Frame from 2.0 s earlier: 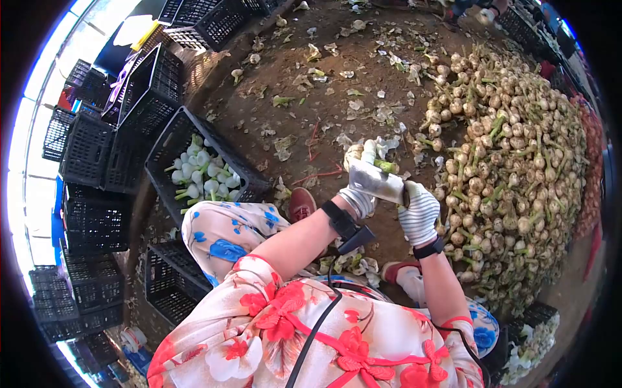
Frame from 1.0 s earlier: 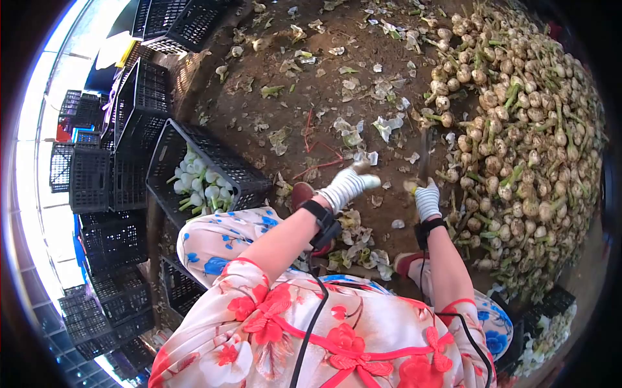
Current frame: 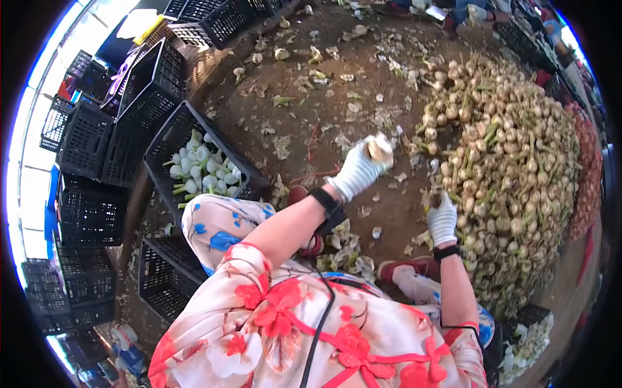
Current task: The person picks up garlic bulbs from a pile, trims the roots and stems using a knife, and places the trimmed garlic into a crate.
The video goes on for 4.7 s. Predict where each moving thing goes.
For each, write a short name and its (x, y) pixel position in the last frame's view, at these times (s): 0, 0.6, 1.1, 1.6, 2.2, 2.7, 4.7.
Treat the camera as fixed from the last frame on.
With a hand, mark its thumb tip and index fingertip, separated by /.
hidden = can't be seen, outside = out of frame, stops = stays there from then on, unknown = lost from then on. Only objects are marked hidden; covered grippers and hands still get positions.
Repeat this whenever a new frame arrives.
steel cleaver knife: (433, 182) (432, 180) (436, 176) (429, 143) (397, 186) (431, 170) (393, 226)
garlic bulb with stem: (379, 149) (356, 158) (215, 108) stops
left hand: (378, 141)/(388, 146) (375, 136)/(382, 147) (363, 144)/(370, 148) (405, 173)/(410, 167) (405, 173)/(415, 166) (401, 180)/(403, 165) (413, 166)/(419, 160)
right hand: (425, 205)/(434, 199) (417, 194)/(425, 190) (431, 188)/(438, 192) (409, 176)/(411, 162) (427, 200)/(431, 191) (442, 202)/(446, 193) (419, 224)/(421, 215)

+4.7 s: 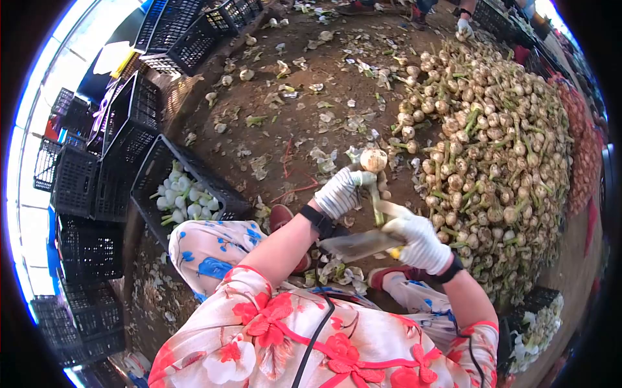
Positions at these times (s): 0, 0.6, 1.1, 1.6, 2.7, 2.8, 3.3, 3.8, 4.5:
steel cleaver knife: (360, 243) (381, 191) (390, 162) (392, 176) (389, 177) (384, 178) (423, 190) (389, 205) hidden
garlic bulb with stem: (373, 160) (385, 175) (343, 142) (338, 174) (256, 104) stops
garlic bulb with stem: hidden hidden hidden hidden (378, 169) (389, 172) (409, 187) (373, 164) (260, 114)
left hand: (375, 178)/(384, 169) (379, 199)/(382, 188) (348, 140)/(358, 146) (358, 159)/(364, 172) (383, 182)/(385, 166) (388, 182)/(389, 172) (412, 188)/(421, 184) (388, 164)/(389, 172) (323, 102)/(339, 112)
right hand: (388, 238)/(388, 229) (403, 206)/(404, 195) (397, 191)/(401, 185) (398, 192)/(403, 186) (400, 193)/(405, 184) (408, 189)/(411, 181) (446, 204)/(448, 197) (410, 223)/(415, 213) (451, 212)/(460, 209)

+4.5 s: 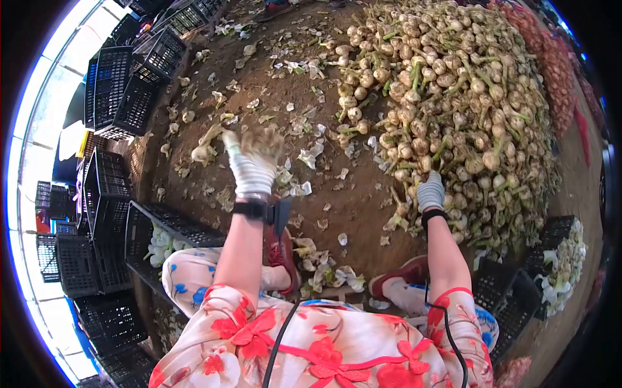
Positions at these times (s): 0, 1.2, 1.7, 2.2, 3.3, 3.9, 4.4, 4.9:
steel cleaver knife: hidden (364, 212) (349, 201) (411, 191) (458, 141) (360, 227) (348, 217) (388, 196)
garlic bulb with stem: (202, 153) (215, 208) stops
garlic bulb with stem: hidden (370, 184) (364, 170) (343, 158) (212, 111) (183, 119) (183, 119) hidden
garlic bulb with stem: hidden hidden hidden hidden hidden (368, 165) (365, 176) (364, 182)
left hand: (229, 130)/(253, 130) (359, 202)/(367, 191) (350, 180)/(356, 165) (328, 160)/(337, 155) (237, 112)/(265, 110) (376, 182)/(379, 183) (349, 212)/(355, 188) (375, 220)/(379, 200)
right hand: (421, 181)/(431, 174) (398, 221)/(398, 212) (382, 216)/(384, 204) (409, 205)/(416, 190) (450, 158)/(462, 157) (360, 226)/(367, 217) (389, 227)/(389, 216) (411, 204)/(419, 198)

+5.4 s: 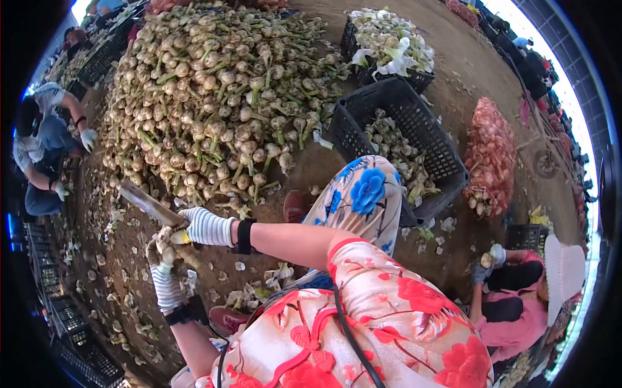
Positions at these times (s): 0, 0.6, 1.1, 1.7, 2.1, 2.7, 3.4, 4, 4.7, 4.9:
steel cleaver knife: (153, 206) (162, 255) (216, 205) (181, 224) (157, 238) (170, 275) (168, 276) (172, 251) (178, 227) (180, 222)
garlic bulb with stem: (165, 242) (187, 255) (198, 260) (115, 305) stops
garlic bulb with stem: hidden hidden hidden hidden (228, 219) (209, 217) (188, 242) (111, 328) (119, 337) (119, 337)
garlic bulb with stem: hidden hidden hidden hidden hidden hidden hidden hidden (183, 223) (178, 263)
left hand: (164, 251)/(158, 237) (153, 262)/(158, 255) (159, 273)/(166, 267) (157, 275)/(160, 271) (182, 248)/(186, 236) (179, 262)/(169, 250) (143, 274)/(150, 273) (109, 315)/(113, 297) (188, 252)/(183, 250) (196, 249)/(195, 249)
right hand: (173, 242)/(172, 228) (187, 247)/(182, 238) (228, 214)/(228, 203) (212, 174)/(215, 165) (178, 236)/(169, 229) (181, 256)/(171, 252) (178, 260)/(168, 258) (206, 200)/(203, 186) (191, 213)/(188, 206) (194, 237)/(190, 229)

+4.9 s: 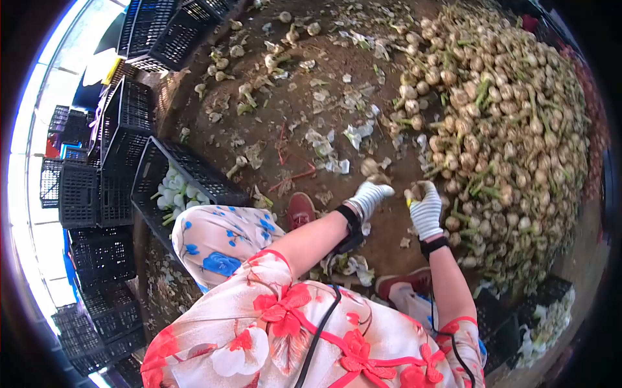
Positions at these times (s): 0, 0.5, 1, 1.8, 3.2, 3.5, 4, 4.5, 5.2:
steel cleaver knife: (423, 173) (409, 175) (413, 165) (390, 219) (459, 203) (457, 203) (451, 203) (397, 206) (430, 213)
garlic bulb with stem: (369, 168) (345, 147) (355, 147) (397, 187) (267, 74) (223, 94) stops
garlic bulb with stem: hidden hidden hidden hidden hidden hidden (407, 178) (410, 189) (406, 203)
left hand: (392, 193)/(387, 184) (342, 155)/(342, 138) (365, 141)/(359, 135) (392, 218)/(400, 204) (287, 106)/(302, 111) (369, 168)/(370, 159) (415, 193)/(413, 172) (408, 203)/(412, 196) (403, 190)/(413, 188)
right hand: (407, 193)/(415, 187) (396, 205)/(406, 199) (398, 191)/(407, 189) (413, 239)/(421, 231) (452, 218)/(465, 213) (440, 203)/(450, 198) (433, 205)/(442, 197) (419, 232)/(425, 221) (425, 221)/(433, 211)

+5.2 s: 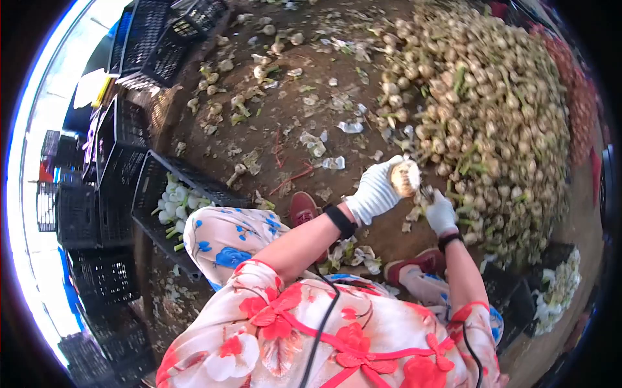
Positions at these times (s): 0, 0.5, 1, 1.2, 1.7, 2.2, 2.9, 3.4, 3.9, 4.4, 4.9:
steel cleaver knife: (426, 192) (376, 172) (408, 165) (419, 162) (441, 157) (500, 199) (501, 235) (423, 213) (420, 207) (417, 201) hidden
garlic bulb with stem: (404, 178) (357, 146) (275, 89) hidden hidden hidden hidden hidden hidden hidden hidden
garlic bulb with stem: hidden hidden hidden hidden (412, 186) (470, 219) (473, 225) (431, 186) (434, 196) (401, 164) (269, 85)
left hand: (399, 166)/(408, 163) (376, 141)/(378, 145) (272, 83)/(306, 83) (326, 110)/(337, 114) (408, 194)/(426, 172) (471, 222)/(472, 215) (479, 234)/(481, 228) (424, 189)/(429, 195) (438, 189)/(445, 185) (415, 155)/(416, 164) (321, 66)/(342, 72)
right hand: (423, 200)/(428, 190) (399, 185)/(401, 174) (434, 192)/(442, 186) (415, 193)/(424, 187) (423, 179)/(420, 176) (480, 214)/(476, 209) (488, 260)/(492, 259) (444, 237)/(454, 233) (462, 228)/(469, 222) (436, 224)/(443, 218) (462, 220)/(471, 220)

